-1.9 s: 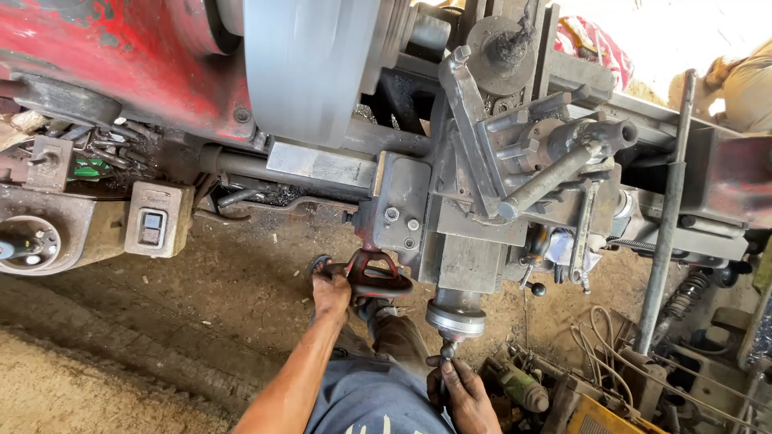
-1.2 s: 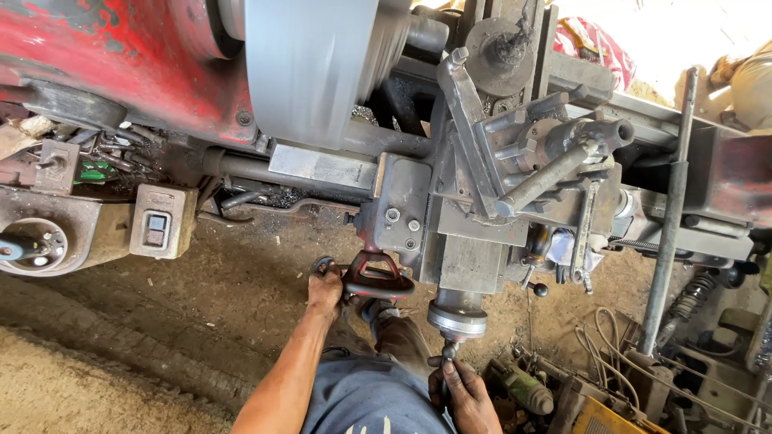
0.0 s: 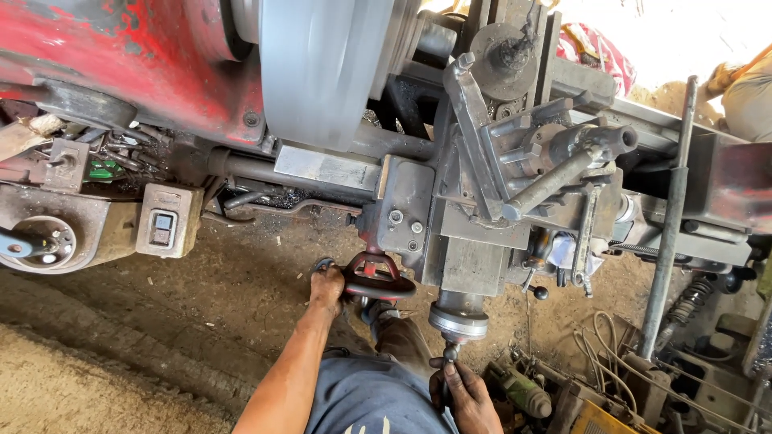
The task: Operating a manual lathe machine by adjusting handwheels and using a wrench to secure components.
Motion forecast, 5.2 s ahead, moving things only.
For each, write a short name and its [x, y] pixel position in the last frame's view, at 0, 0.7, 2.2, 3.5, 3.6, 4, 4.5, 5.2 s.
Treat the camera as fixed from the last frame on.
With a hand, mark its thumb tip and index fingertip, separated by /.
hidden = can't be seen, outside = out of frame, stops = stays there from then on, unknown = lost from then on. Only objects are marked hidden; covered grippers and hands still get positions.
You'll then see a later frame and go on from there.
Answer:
right hand: [448, 363]/[427, 365] [448, 362]/[427, 365] [447, 365]/[427, 365] [445, 365]/[427, 365] [445, 365]/[427, 364] [445, 366]/[427, 366] [446, 367]/[428, 365] [604, 402]/[594, 398]

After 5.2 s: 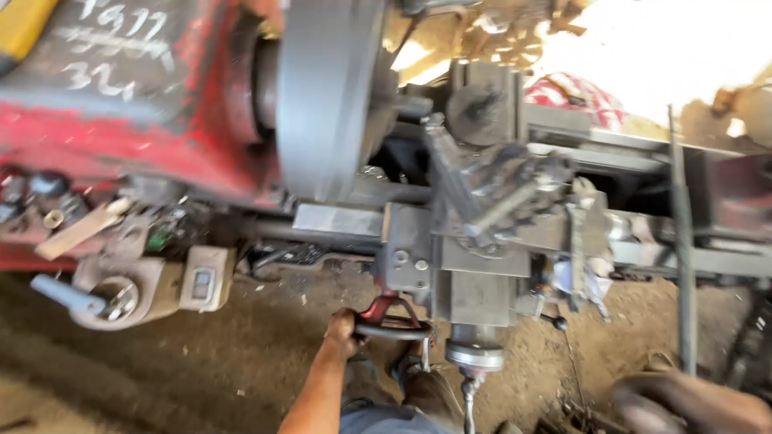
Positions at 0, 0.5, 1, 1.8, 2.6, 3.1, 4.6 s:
red-spoked carriage handwheel: [391, 324] [385, 321] [387, 319] [390, 322] [379, 320] [344, 326] [379, 319]
left hand: [356, 316]/[359, 314] [355, 315]/[352, 312] [355, 309]/[357, 311] [354, 309]/[353, 312] [362, 311]/[359, 326] [352, 335]/[345, 329] [366, 314]/[352, 324]

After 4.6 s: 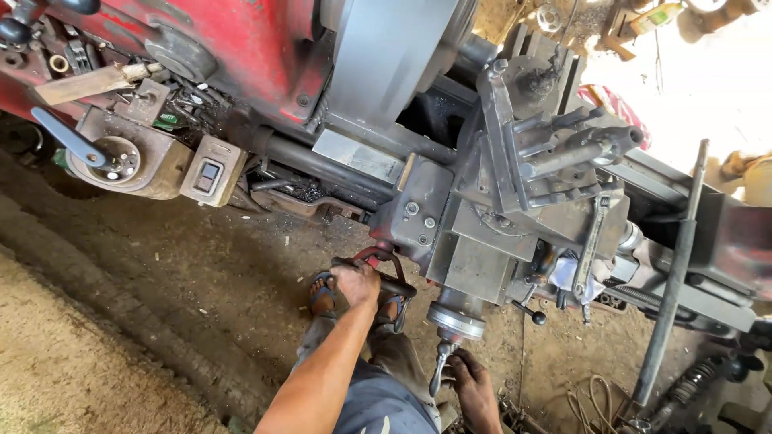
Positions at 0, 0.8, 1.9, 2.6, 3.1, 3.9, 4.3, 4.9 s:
left hand: [365, 264]/[348, 270] [358, 261]/[344, 274] [350, 266]/[347, 272] [377, 273]/[365, 280] [380, 272]/[371, 280] [379, 271]/[376, 282] [378, 269]/[377, 281] [372, 267]/[376, 281]
right hand: [453, 358]/[443, 352] [422, 301]/[400, 293] [413, 293]/[402, 305] [482, 337]/[473, 333] [396, 317]/[394, 304] [397, 306]/[404, 302] [401, 299]/[407, 301] [401, 296]/[405, 299]

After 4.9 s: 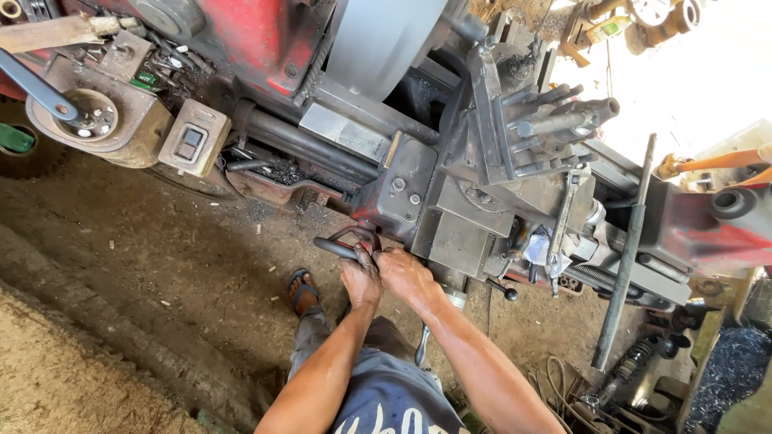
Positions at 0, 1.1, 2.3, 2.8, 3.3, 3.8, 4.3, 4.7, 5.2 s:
left hand: [357, 246]/[359, 260] [345, 237]/[355, 257] [359, 243]/[339, 252] [355, 244]/[332, 255] [350, 243]/[334, 255] [345, 246]/[331, 257] [340, 238]/[324, 252] [340, 248]/[341, 252] unknown
right hand: [385, 273]/[388, 277] [376, 280]/[369, 266] [488, 296]/[488, 290] [457, 337]/[463, 340] [448, 345]/[452, 352] [445, 346]/[449, 352] [443, 346]/[446, 350] [442, 351]/[443, 357] [436, 371]/[435, 382]

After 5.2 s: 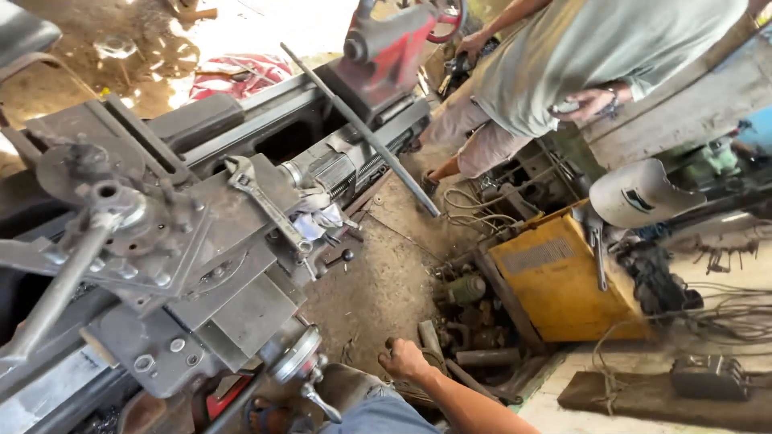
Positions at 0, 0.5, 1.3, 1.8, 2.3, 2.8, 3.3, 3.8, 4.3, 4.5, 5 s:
red-spoked carriage handwheel: hidden hidden [221, 404] [221, 404] [220, 403] [213, 413] [239, 389] [232, 395] stops
right hand: [382, 353]/[392, 356] [386, 363]/[395, 360] [382, 358]/[392, 352] [383, 362]/[390, 359] [386, 365]/[392, 351] [373, 372]/[383, 363] [377, 349]/[384, 341] [371, 344]/[372, 338] [388, 352]/[393, 348] [384, 358]/[387, 359] [375, 364]/[382, 363]

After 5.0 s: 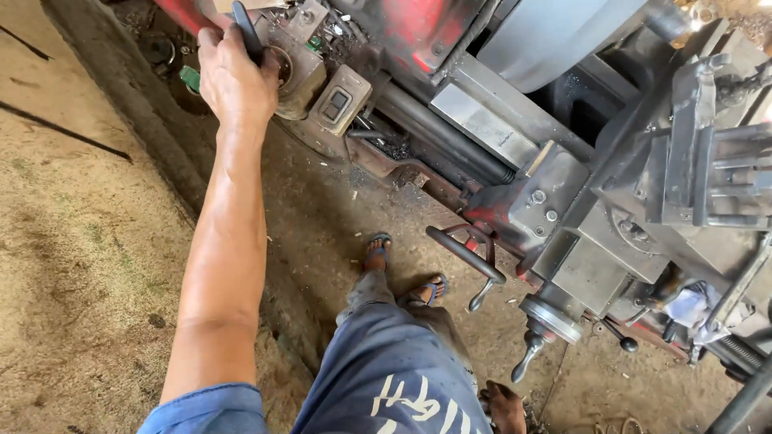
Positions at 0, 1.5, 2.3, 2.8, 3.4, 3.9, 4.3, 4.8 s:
blue lever handle: [246, 29] [270, 44] [270, 44] [270, 44] [270, 44] [270, 44] [270, 44] hidden
long steel lathe tool holder: hidden hidden hidden hidden hidden [377, 217] [400, 275] [511, 335]
left hand: [269, 55]/[244, 46] [335, 182]/[328, 174] [321, 229]/[321, 238] [220, 268]/[222, 272] [230, 273]/[233, 274] [310, 230]/[310, 238] [399, 242]/[414, 243] [536, 288]/[539, 272]
right hand: [490, 381]/[486, 387] [480, 384]/[473, 383] [454, 360]/[451, 355] [337, 157]/[363, 133] [383, 170]/[398, 151] [377, 250]/[392, 255] [399, 322]/[422, 320] [463, 410]/[484, 388]

